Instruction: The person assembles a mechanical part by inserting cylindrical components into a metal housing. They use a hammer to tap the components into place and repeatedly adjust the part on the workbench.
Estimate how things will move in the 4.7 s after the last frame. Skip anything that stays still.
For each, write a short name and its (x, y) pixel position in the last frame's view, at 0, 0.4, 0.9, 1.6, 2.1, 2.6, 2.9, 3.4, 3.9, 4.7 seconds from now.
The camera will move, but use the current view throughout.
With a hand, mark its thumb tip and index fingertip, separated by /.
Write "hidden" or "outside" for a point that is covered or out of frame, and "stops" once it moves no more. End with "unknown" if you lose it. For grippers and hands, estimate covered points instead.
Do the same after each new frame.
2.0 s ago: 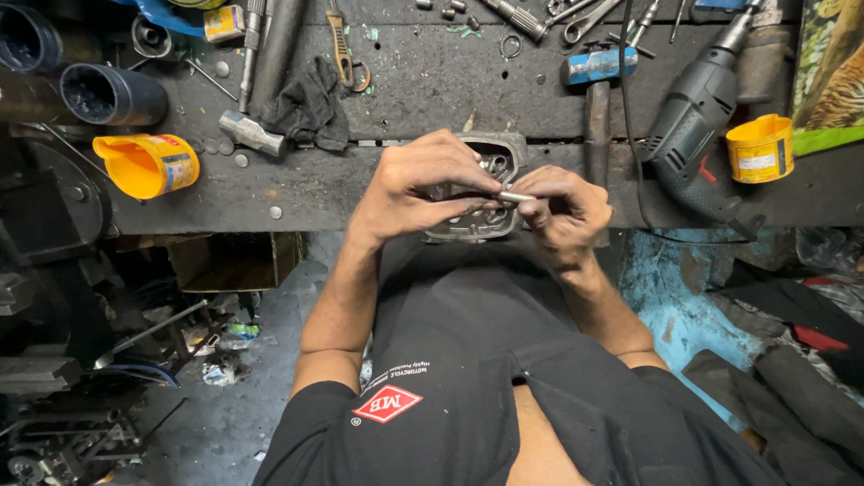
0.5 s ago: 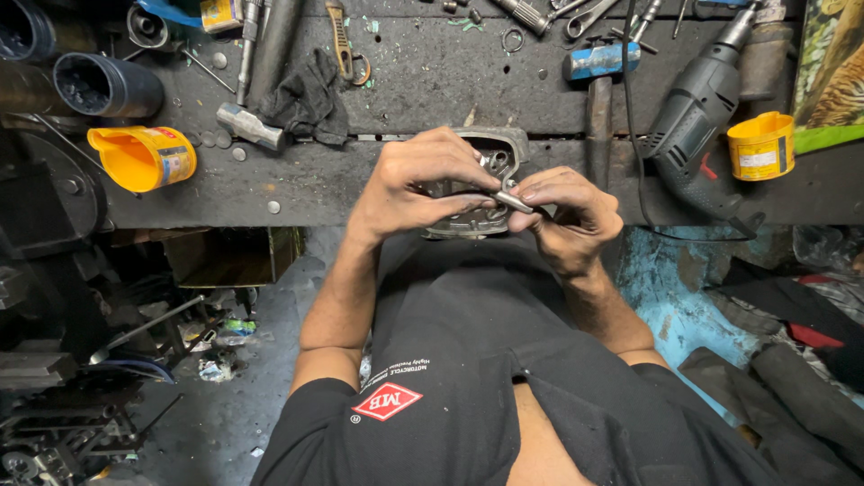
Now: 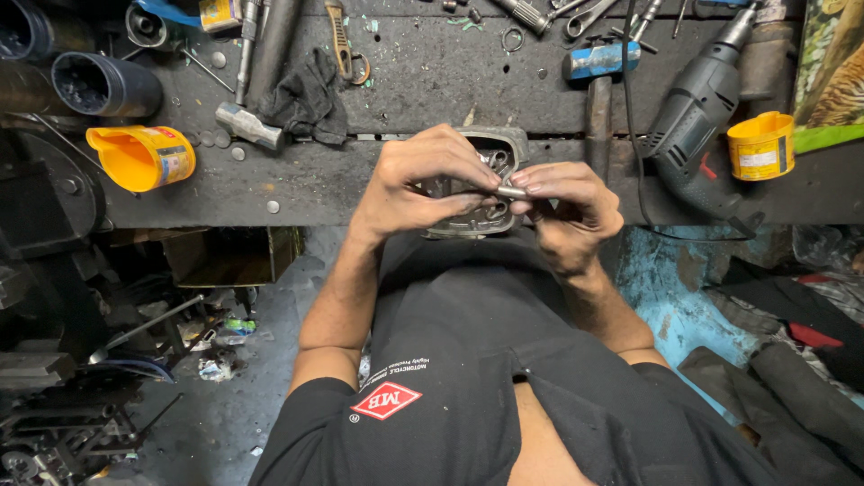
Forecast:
small silver metal cylinder: (512, 192) (518, 194) (517, 196) (507, 202) (505, 191) (491, 161) (487, 161) (491, 158) (482, 152) (467, 136)
left hand: (479, 203)/(486, 178) (475, 208)/(487, 187) (483, 210)/(487, 186) (483, 203)/(481, 184) (483, 203)/(489, 178) (482, 170)/(485, 148) (486, 168)/(487, 151) (480, 168)/(487, 147) (481, 154)/(477, 134) (479, 140)/(478, 122)
right hand: (508, 196)/(535, 188) (525, 198)/(561, 189) (516, 203)/(544, 189) (514, 227)/(529, 192) (511, 199)/(520, 177) (505, 180)/(506, 175) (531, 154)/(530, 150) (535, 83)/(541, 78) outside (515, 148)/(521, 134)

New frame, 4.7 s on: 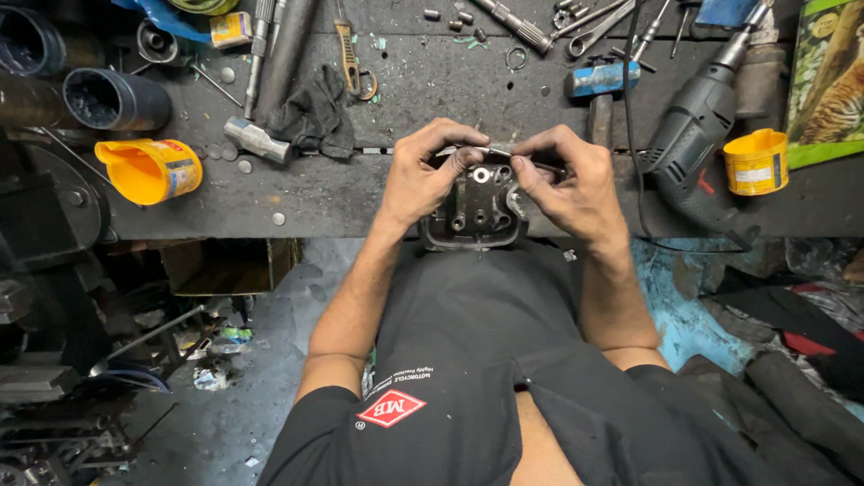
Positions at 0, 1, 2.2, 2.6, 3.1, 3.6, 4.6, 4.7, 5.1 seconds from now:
small silver metal cylinder: (470, 151) (481, 167) hidden (473, 151) (491, 174) (488, 171) (487, 172) (488, 173) (479, 178)
thin dark metal rod tool: (524, 159) (468, 145) (437, 179) (442, 156) (386, 148) (401, 147) (403, 148) (401, 148) (371, 156)
left hand: (482, 154)/(481, 138) (474, 154)/(482, 133) (466, 176)/(469, 155) (462, 158)/(460, 148) (389, 136)/(384, 135) (409, 137)/(409, 133) (410, 138)/(412, 136) (404, 138)/(406, 134) (347, 125)/(308, 83)
right hand: (516, 163)/(523, 149) (500, 194)/(493, 190) (560, 10)/outside (475, 158)/(472, 135) (501, 178)/(499, 162) (492, 174)/(492, 160) (492, 178)/(487, 148) (491, 173)/(486, 143) (490, 170)/(484, 149)

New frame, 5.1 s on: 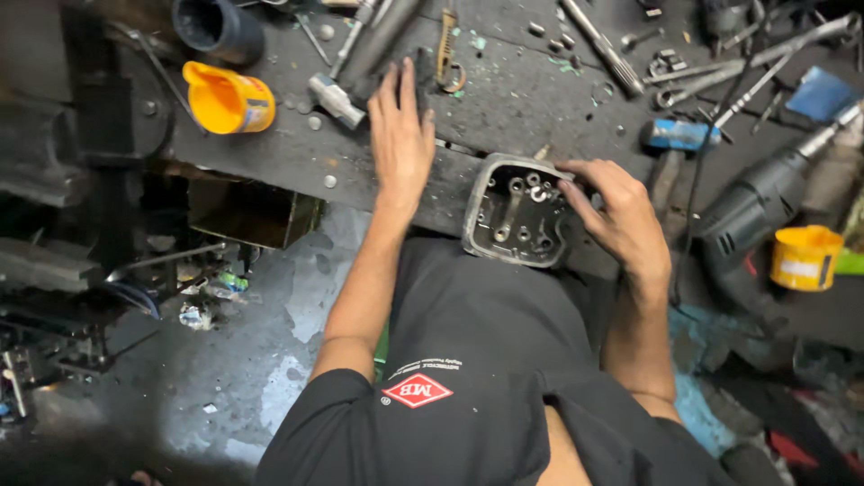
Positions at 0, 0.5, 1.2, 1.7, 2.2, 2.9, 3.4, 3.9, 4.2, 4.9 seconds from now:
long steel punch: (358, 27) outside outside (604, 150) (610, 154) (595, 156) (588, 169) stops
blue-headed hammer with wooden handle: (666, 178) (666, 178) (666, 178) (666, 178) (666, 178) (688, 190) (777, 232) (792, 267) (779, 263) (799, 247)
left hand: (431, 110)/(410, 61) (370, 22)/outside (388, 14)/(410, 11) (596, 126)/(628, 127) (604, 134)/(635, 132) (621, 162)/(591, 176) (614, 180)/(575, 187) (606, 185)/(571, 191) stops
right hand: (562, 188)/(563, 167) (576, 181)/(574, 165) (639, 199)/(698, 172) (641, 195)/(698, 166) (640, 196)/(701, 166) (653, 184)/(705, 169) (773, 219)/(735, 195) (733, 197)/(695, 187) (723, 188)/(683, 178) (731, 176)/(702, 170)

